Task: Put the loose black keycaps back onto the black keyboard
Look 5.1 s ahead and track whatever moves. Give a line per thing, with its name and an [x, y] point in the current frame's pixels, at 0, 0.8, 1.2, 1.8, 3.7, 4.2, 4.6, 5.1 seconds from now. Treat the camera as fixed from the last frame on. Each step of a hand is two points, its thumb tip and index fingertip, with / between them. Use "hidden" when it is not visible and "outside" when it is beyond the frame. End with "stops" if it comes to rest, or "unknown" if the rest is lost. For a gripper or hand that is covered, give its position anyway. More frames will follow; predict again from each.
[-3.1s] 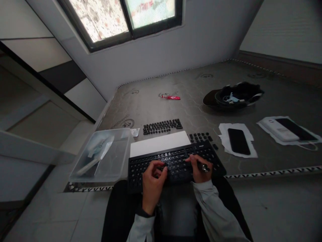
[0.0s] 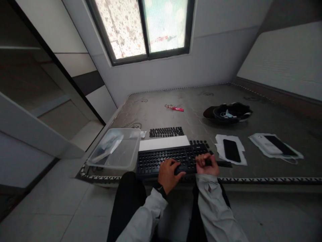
black-handled screwdriver: [217, 163] [205, 166] [196, 160] [192, 162] hidden [189, 172] [203, 180] [186, 171]
left hand: [185, 174]/[181, 164] [181, 173]/[181, 168] [179, 171]/[180, 168] [179, 171]/[179, 168] [177, 172]/[179, 168] [178, 172]/[179, 169] [175, 166]/[177, 164] [174, 167]/[176, 161]
right hand: [214, 156]/[206, 159] [198, 160]/[198, 171] [191, 153]/[191, 164] [189, 151]/[190, 162] unknown

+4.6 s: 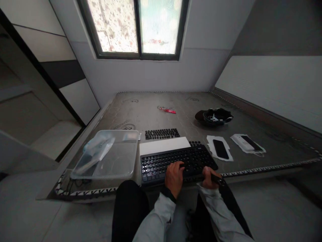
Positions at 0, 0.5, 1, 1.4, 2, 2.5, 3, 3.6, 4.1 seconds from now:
black-handled screwdriver: [215, 179] [195, 171] stops
right hand: [206, 168]/[205, 177] [189, 168]/[189, 164] [189, 168]/[187, 162] stops

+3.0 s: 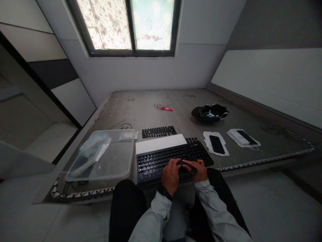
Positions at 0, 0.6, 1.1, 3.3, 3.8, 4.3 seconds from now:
small black keycap: [180, 163] [179, 163] [179, 163] [173, 135] stops
left hand: [179, 166]/[180, 160] [178, 165]/[181, 161] [178, 166]/[181, 161] [174, 136]/[172, 135] [173, 136]/[171, 136] [173, 134]/[173, 132]

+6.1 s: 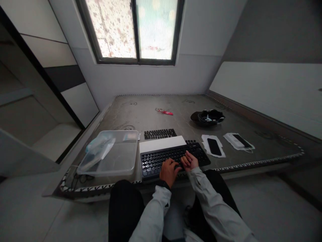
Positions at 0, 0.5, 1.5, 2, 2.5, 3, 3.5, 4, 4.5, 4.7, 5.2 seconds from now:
black-handled screwdriver: [188, 161] [185, 162] [180, 161] [179, 162] [183, 161] [191, 159] [192, 160] [186, 161] stops
right hand: [186, 152]/[191, 161] [182, 151]/[188, 160] [178, 151]/[179, 160] [179, 150]/[178, 158] [185, 151]/[183, 158] [195, 150]/[191, 160] [195, 150]/[193, 159] [188, 150]/[187, 159] [185, 148]/[183, 157] [187, 148]/[186, 156] [186, 148]/[186, 157]

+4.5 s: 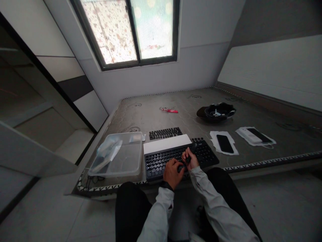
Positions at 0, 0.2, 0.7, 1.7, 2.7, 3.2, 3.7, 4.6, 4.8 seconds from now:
black-handled screwdriver: [188, 161] [188, 160] [190, 160] [187, 163] [188, 162] [197, 161] [207, 160] [188, 163] [187, 162]
left hand: [183, 169]/[183, 165] [183, 169]/[183, 165] [183, 169]/[183, 165] [184, 170]/[184, 165] [180, 169]/[184, 164] [181, 167]/[184, 165] [179, 163]/[178, 160] stops
right hand: [188, 148]/[187, 157] [190, 148]/[190, 156] [189, 147]/[190, 156] [186, 149]/[186, 159] [181, 159]/[183, 165] unknown

